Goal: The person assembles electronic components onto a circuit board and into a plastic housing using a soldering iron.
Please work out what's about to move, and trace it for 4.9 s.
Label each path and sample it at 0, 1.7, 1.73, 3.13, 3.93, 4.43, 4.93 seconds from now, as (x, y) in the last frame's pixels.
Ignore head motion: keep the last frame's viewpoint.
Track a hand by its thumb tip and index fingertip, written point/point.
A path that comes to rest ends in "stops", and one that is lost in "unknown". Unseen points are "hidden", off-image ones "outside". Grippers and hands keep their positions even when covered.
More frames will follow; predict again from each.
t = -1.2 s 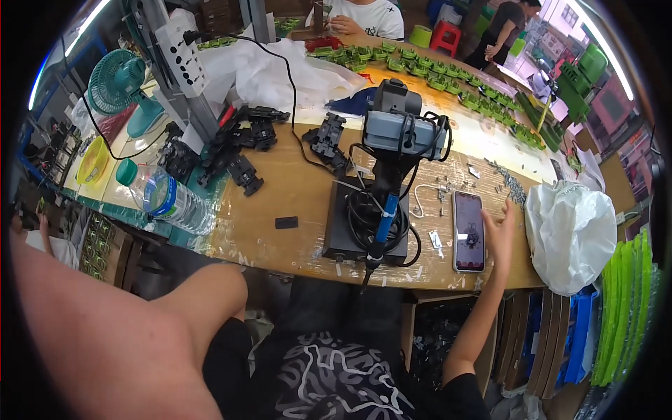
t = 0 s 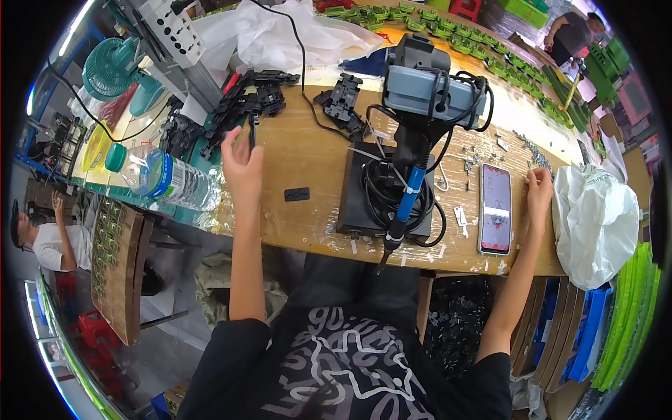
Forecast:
black plastic toy car chassis: (252, 132) (362, 275) (363, 275) (373, 328) (361, 310) stops
left hand: (255, 145)/(237, 128) (366, 283)/(344, 274) (366, 284)/(344, 275) (380, 321)/(393, 307) (368, 289)/(371, 281) stops
right hand: (531, 173)/(533, 173) (416, 284)/(429, 276) (417, 283)/(430, 275) (402, 305)/(400, 300) (373, 317)/(376, 304) stops

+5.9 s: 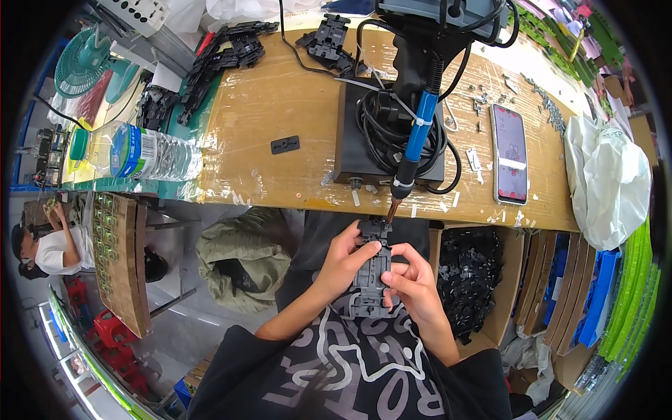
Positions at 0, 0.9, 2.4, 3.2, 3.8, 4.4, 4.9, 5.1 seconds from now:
black plastic toy car chassis: (371, 269) (373, 268) (397, 261) hidden hidden hidden hidden hidden
black plastic toy car chassis: (240, 51) (240, 51) (240, 51) (244, 53) (230, 52) (218, 59) (218, 63) (215, 87)
left hand: (377, 243)/(378, 233) (378, 242)/(381, 231) (361, 257)/(358, 253) (251, 63)/(253, 40) (226, 51)/(227, 40) (204, 43)/(186, 45) (232, 39)/(209, 39) (201, 66)/(218, 43)
right hand: (386, 275)/(386, 259) (389, 272)/(387, 257) (411, 262)/(412, 249) (554, 236)/(562, 238) (530, 98)/(530, 89) (534, 93)/(534, 83) (537, 104)/(539, 99) (536, 108)/(536, 107)

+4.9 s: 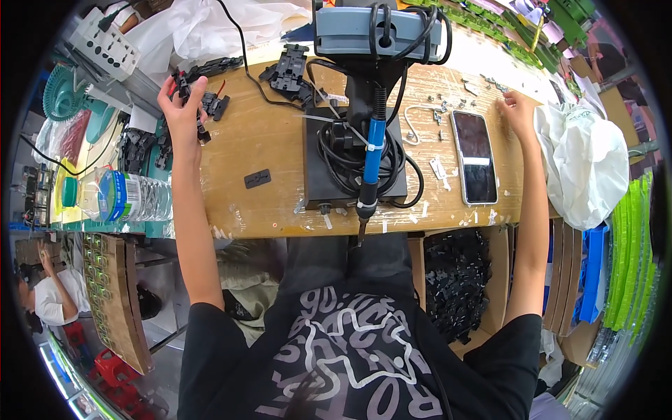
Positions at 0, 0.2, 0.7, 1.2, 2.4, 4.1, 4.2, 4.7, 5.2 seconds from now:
black plastic toy car chassis: (191, 103) (190, 128) (240, 209) (357, 262) (375, 276) (354, 289) stops
small silver metal contact: hidden hidden hidden (467, 188) (395, 257) hidden hidden hidden hidden
left hand: (202, 79)/(181, 79) (175, 108)/(189, 84) (235, 195)/(247, 163) (366, 279)/(383, 246) (376, 296)/(379, 264) (357, 263)/(356, 258) (357, 264)/(356, 258) (357, 262)/(355, 258) (356, 259)/(356, 252)
right hand: (502, 102)/(504, 96) (501, 106)/(502, 105) (512, 120)/(507, 117) (470, 189)/(476, 176) (406, 253)/(411, 246) (369, 280)/(372, 270) (370, 280)/(372, 270) (370, 278)/(372, 271) (369, 274)/(371, 267)

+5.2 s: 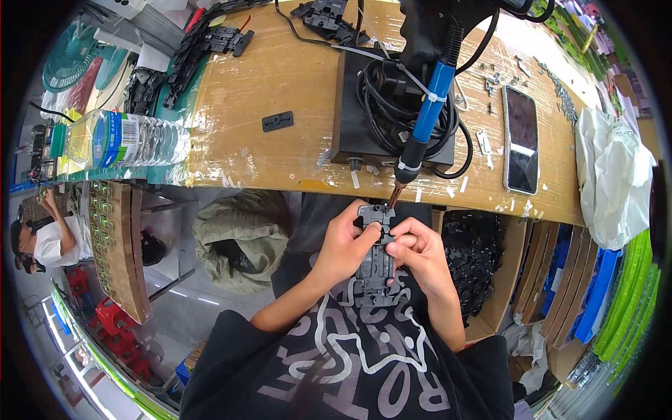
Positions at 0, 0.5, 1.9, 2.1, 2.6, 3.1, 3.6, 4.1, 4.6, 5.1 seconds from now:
black plastic toy car chassis: (228, 41) (228, 41) (228, 41) (228, 41) (230, 44) (227, 38) (207, 24) (234, 36) stops
left hand: (378, 227)/(379, 218) (380, 223)/(381, 218) (378, 231)/(379, 224) (378, 228)/(374, 219) (232, 55)/(229, 37) (223, 51)/(232, 19) (224, 19)/(194, 10) (244, 33)/(223, 23) stops
right hand: (390, 246)/(393, 238) (392, 244)/(394, 238) (391, 251)/(393, 242) (390, 248)/(392, 241) (475, 247)/(477, 249) (570, 212)/(571, 206) (554, 106)/(556, 107) (566, 112)/(566, 112) (560, 115)/(563, 111) (560, 113)/(560, 116)

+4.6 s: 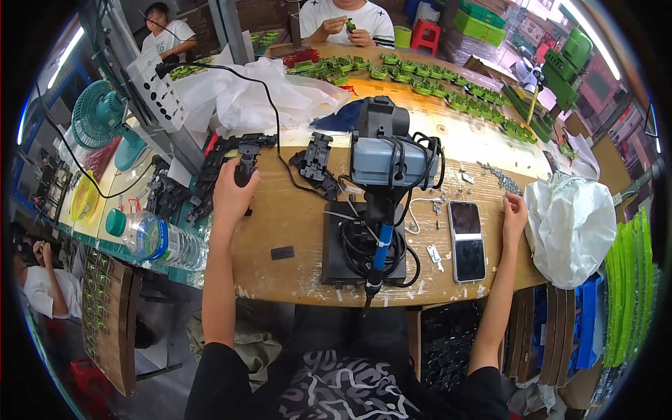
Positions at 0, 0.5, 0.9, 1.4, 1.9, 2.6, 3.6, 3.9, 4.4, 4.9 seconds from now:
black plastic toy car chassis: (246, 170) (247, 169) (246, 168) (246, 175) (272, 234) (327, 322) (361, 380) (365, 388) (355, 367) (357, 353)
small silver metal contact: hidden hidden hidden hidden hidden (403, 315) (412, 351) hidden hidden hidden
left hand: (256, 173)/(240, 159) (257, 173)/(241, 160) (256, 172)/(241, 159) (259, 173)/(244, 164) (272, 222)/(271, 209) (325, 337)/(313, 307) (364, 387)/(355, 373) (371, 371)/(387, 362) (363, 353)/(365, 341) (361, 332)/(361, 324)
right hand: (506, 200)/(508, 196) (505, 199)/(506, 201) (505, 198)/(508, 202) (506, 198)/(508, 202) (523, 202)/(523, 202) (397, 323)/(412, 314) (405, 352)/(406, 344) (393, 362)/(392, 358) (379, 348)/(375, 336) (371, 352)/(368, 346)

